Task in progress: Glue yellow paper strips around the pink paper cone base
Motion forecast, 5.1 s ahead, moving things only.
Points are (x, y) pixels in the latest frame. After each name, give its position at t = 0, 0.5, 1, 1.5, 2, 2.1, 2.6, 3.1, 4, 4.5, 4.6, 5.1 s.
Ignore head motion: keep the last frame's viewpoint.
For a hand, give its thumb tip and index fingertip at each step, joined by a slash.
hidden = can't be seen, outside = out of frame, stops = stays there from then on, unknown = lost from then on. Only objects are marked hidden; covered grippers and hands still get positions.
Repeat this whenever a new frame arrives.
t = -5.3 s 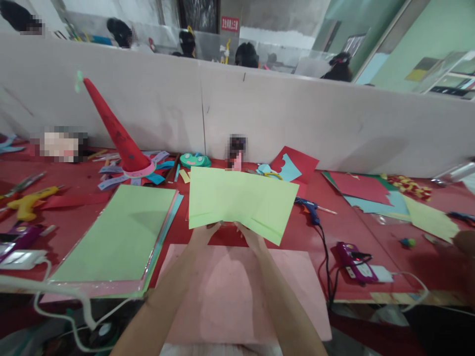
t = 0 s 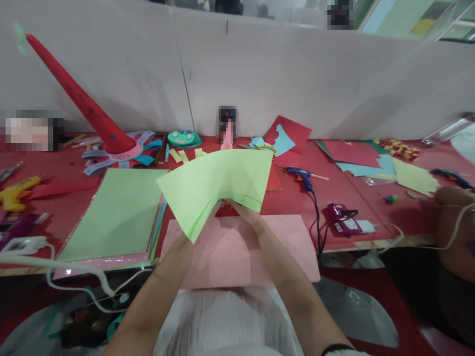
light green paper sheet with folded edge: (217, 180) (231, 174) (229, 172) (225, 167) (224, 166) (223, 166) (217, 170) (224, 166) (225, 163) (234, 157) (239, 157) (246, 154)
right hand: (228, 197)/(225, 200) (231, 194)/(229, 197) (236, 190)/(234, 196) (234, 188)/(231, 196) (230, 187)/(231, 194) (231, 185)/(231, 194) (232, 185)/(228, 195) (226, 188)/(227, 192) (229, 187)/(229, 197) (238, 182)/(234, 190) (239, 181)/(235, 189) (245, 179)/(240, 186)

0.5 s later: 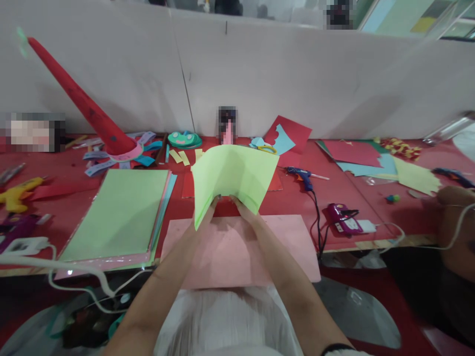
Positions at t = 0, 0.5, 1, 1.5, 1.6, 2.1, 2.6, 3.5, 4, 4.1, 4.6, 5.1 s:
light green paper sheet with folded edge: (231, 174) (229, 172) (225, 168) (224, 166) (222, 166) (217, 170) (224, 166) (225, 163) (233, 157) (239, 157) (246, 155) (251, 153)
right hand: (231, 194)/(229, 198) (236, 190)/(234, 197) (234, 188)/(231, 196) (230, 187)/(231, 194) (231, 185)/(231, 194) (232, 185)/(228, 195) (226, 189)/(227, 192) (229, 188)/(229, 198) (238, 182)/(234, 190) (239, 181)/(235, 189) (245, 179)/(239, 186) (248, 178)/(242, 186)

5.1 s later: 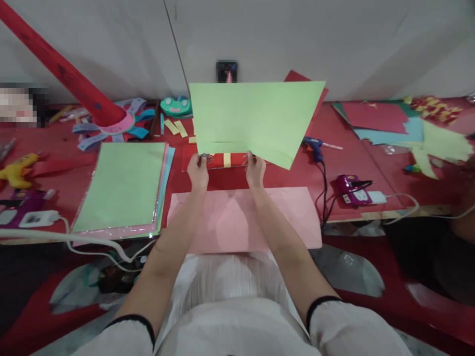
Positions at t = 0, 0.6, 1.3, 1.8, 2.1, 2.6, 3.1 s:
light green paper sheet with folded edge: (253, 119) (268, 120) (255, 122) (221, 131) (237, 134) (230, 132) (220, 131)
left hand: (203, 153)/(206, 157) (195, 156)/(198, 155) (226, 159)/(227, 161) (219, 157)/(215, 155) unknown
right hand: (250, 148)/(243, 158) (258, 148)/(251, 157) (234, 154)/(232, 165) (226, 159)/(228, 172) (227, 160)/(229, 170) (224, 163)/(226, 169) (227, 160)/(230, 168)

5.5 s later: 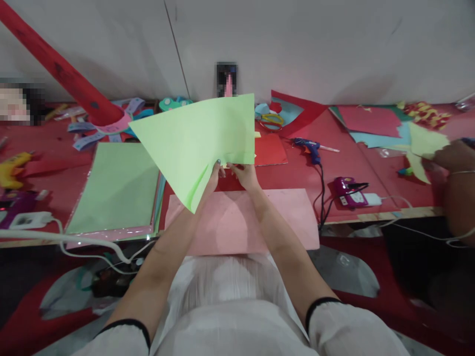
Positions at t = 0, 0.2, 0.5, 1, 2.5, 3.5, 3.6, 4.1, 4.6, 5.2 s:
light green paper sheet with folded edge: (202, 140) (206, 138) (202, 138) (206, 138) (206, 137) (202, 132) (196, 133) (202, 137) (204, 137) (189, 142)
left hand: (221, 159)/(224, 176) (221, 159)/(225, 177) (218, 159)/(224, 175) (219, 157)/(224, 176) (218, 158)/(222, 176) (211, 155)/(218, 173) (209, 154)/(219, 172) (215, 157)/(223, 174) (218, 157)/(224, 175) (224, 159)/(225, 176)
right hand: (227, 162)/(229, 168) (229, 161)/(230, 167) (236, 157)/(235, 163) (240, 157)/(238, 161) (247, 154)/(243, 160) (244, 151)/(240, 154) (240, 153)/(238, 154) (234, 157)/(234, 164) (248, 153)/(246, 156) (236, 155)/(234, 166)

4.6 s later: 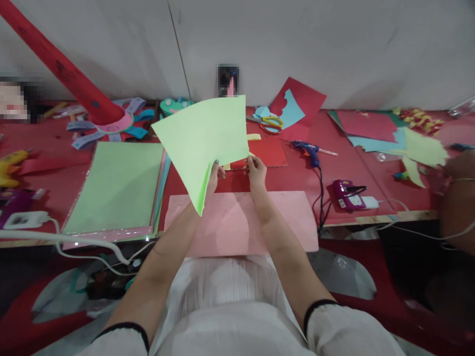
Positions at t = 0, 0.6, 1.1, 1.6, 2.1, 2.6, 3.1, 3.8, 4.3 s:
light green paper sheet with folded edge: (205, 138) (191, 143) (191, 149) (210, 136) (215, 126) (231, 133) (241, 129) (246, 127) (250, 126)
left hand: (219, 158)/(224, 176) (224, 160)/(225, 177) (229, 165)/(227, 175) (222, 164)/(222, 174) (217, 160)/(220, 168) (222, 164)/(223, 168) (216, 161)/(219, 166) (200, 155)/(205, 160) (198, 154)/(203, 158)
right hand: (249, 155)/(246, 158) (236, 156)/(235, 167) (233, 157)/(232, 170) (246, 152)/(242, 165) (241, 155)/(240, 158) (234, 158)/(232, 169) (240, 155)/(238, 167) (244, 153)/(241, 165) (246, 153)/(242, 165)

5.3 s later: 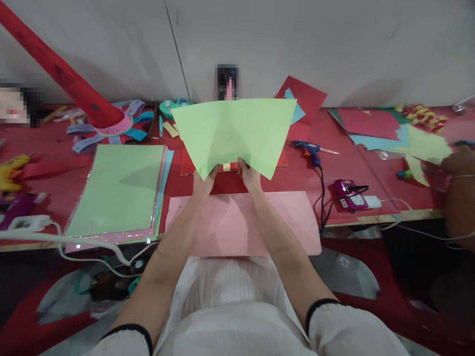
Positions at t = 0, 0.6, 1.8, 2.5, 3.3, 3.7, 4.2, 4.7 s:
light green paper sheet with folded edge: (234, 133) (236, 134) (236, 130) (234, 132) (239, 133) (242, 132) (240, 131) (245, 129)
right hand: (239, 156)/(238, 169) (238, 156)/(239, 168) (241, 155)/(237, 170) (247, 153)/(239, 169) (239, 156)/(235, 167) (242, 155)/(239, 170) (244, 156)/(242, 168) (249, 154)/(245, 170)

